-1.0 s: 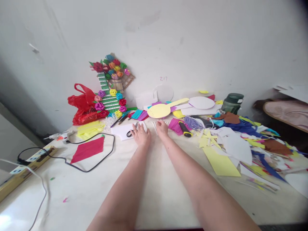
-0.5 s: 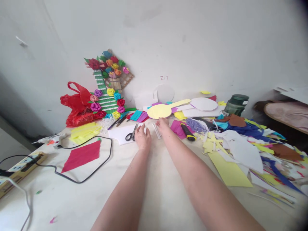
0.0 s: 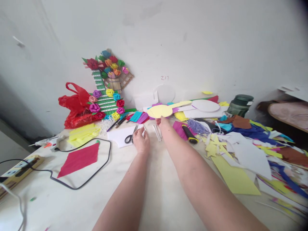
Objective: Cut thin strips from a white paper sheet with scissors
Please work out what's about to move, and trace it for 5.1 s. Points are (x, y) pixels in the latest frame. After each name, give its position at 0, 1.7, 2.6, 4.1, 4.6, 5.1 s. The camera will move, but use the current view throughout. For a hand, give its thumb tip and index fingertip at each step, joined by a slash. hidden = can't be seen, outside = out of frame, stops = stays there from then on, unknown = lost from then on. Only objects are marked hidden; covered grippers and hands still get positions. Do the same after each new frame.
yellow banjo-shaped paper cutout: (163, 110) (147, 125) (147, 135) (154, 123) (172, 119) (172, 120)
left hand: (144, 132)/(144, 127) (140, 137)/(140, 135) (134, 139)/(137, 135) (117, 137)/(122, 135) (131, 136)/(133, 135) (140, 140)/(144, 141)
right hand: (160, 117)/(160, 116) (162, 132)/(161, 135) (162, 138)/(160, 133) (160, 133)/(159, 129) (161, 128)/(161, 128) (160, 131)/(160, 131)

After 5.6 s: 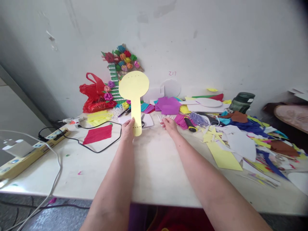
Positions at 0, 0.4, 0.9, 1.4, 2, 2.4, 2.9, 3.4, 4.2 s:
yellow banjo-shaped paper cutout: (135, 93) (145, 95) (147, 99) (149, 99) (151, 103) (152, 102) (150, 96) (153, 99) (135, 93)
thin white paper strip: hidden hidden hidden (167, 108) (150, 123) (147, 124) (147, 122) (148, 122) (134, 120)
left hand: (135, 118)/(135, 121) (142, 119)/(142, 123) (145, 120)/(144, 122) (145, 119)/(144, 121) (148, 121)/(148, 121) (149, 121)/(149, 120) (148, 121)/(147, 119) (149, 121)/(149, 118) (137, 117)/(138, 116)
right hand: (163, 117)/(162, 121) (166, 122)/(165, 122) (164, 125)/(164, 125) (168, 118)/(167, 119) (153, 125)/(154, 124) (151, 126)/(152, 126) (153, 124)/(153, 125) (155, 122)/(154, 126) (155, 125)/(153, 126)

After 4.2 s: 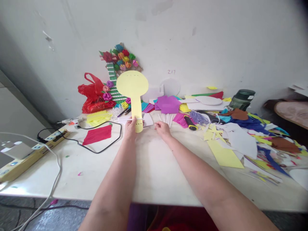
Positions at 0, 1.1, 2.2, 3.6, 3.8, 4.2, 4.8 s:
yellow banjo-shaped paper cutout: (134, 92) (129, 93) (129, 95) (129, 95) (129, 96) (131, 93) (137, 93)
right hand: (155, 124)/(153, 125) (152, 128)/(153, 124) (144, 127)/(146, 125) (144, 128)/(145, 124) (144, 126)/(146, 123) (149, 125)/(154, 124) (155, 122)/(154, 121)

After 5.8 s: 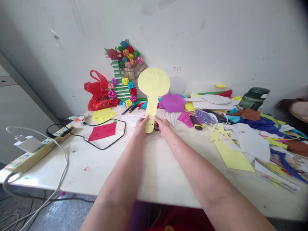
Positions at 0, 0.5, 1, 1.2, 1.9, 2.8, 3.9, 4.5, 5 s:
yellow banjo-shaped paper cutout: (154, 90) (155, 87) (156, 86) (155, 86) (154, 87) (158, 88) (161, 87) (153, 87) (149, 87)
right hand: (153, 116)/(154, 120) (155, 115)/(155, 119) (155, 116)/(155, 119) (156, 116)/(154, 119) (158, 115)/(153, 117) (153, 116)/(154, 120) (155, 115)/(158, 120) (161, 116)/(159, 118) (159, 126)/(158, 123)

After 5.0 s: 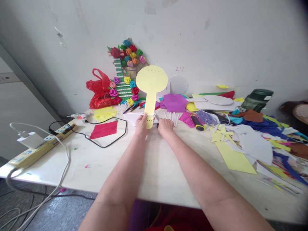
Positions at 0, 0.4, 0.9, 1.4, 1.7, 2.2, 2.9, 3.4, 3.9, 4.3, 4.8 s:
yellow banjo-shaped paper cutout: (152, 87) (152, 87) (157, 90) (167, 92) (167, 92) (167, 91) (170, 87) (169, 90) (173, 101) (179, 104) (187, 102)
black-handled scissors: (158, 123) (161, 121) (166, 113) (164, 115) (163, 115) (164, 114) (164, 113) (163, 113) (164, 116) (165, 118) (167, 117)
thin white paper strip: (142, 115) (141, 114) (141, 113) (144, 113) (144, 113) (145, 113) (144, 111) (145, 111) (145, 113) (147, 114) (150, 115)
left hand: (147, 113)/(147, 115) (147, 113)/(147, 116) (148, 114)/(149, 116) (153, 116)/(153, 118) (153, 116)/(153, 117) (153, 116)/(153, 117) (153, 115)/(154, 114) (153, 115)/(152, 115) (151, 119)/(152, 119) (154, 121)/(153, 121) (155, 123)/(152, 116)
right hand: (160, 125)/(160, 123) (165, 123)/(164, 120) (162, 113)/(164, 113) (157, 116)/(165, 110) (156, 116)/(165, 110) (156, 116)/(163, 110) stops

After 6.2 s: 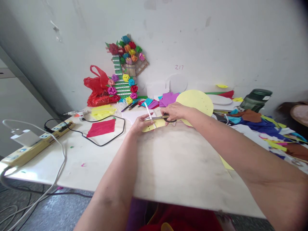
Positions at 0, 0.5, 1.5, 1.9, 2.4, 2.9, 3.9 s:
yellow banjo-shaped paper cutout: (190, 104) (188, 103) (153, 90) (155, 86) (150, 86) (148, 86) (145, 89)
black-handled scissors: (162, 117) (162, 117) (166, 126) (160, 128) (168, 129) stops
thin white paper strip: (149, 112) (149, 111) (128, 129) stops
left hand: (154, 123)/(153, 113) (154, 123)/(152, 113) (143, 113)/(141, 112) (147, 113)/(144, 111) (150, 113)/(145, 114) (151, 115)/(149, 114) (148, 113)/(147, 115)
right hand: (167, 124)/(165, 117) (165, 123)/(164, 117) (166, 130)/(167, 128) (161, 127)/(161, 127) (152, 114)/(152, 116) (153, 116)/(154, 116) (151, 119)/(152, 119)

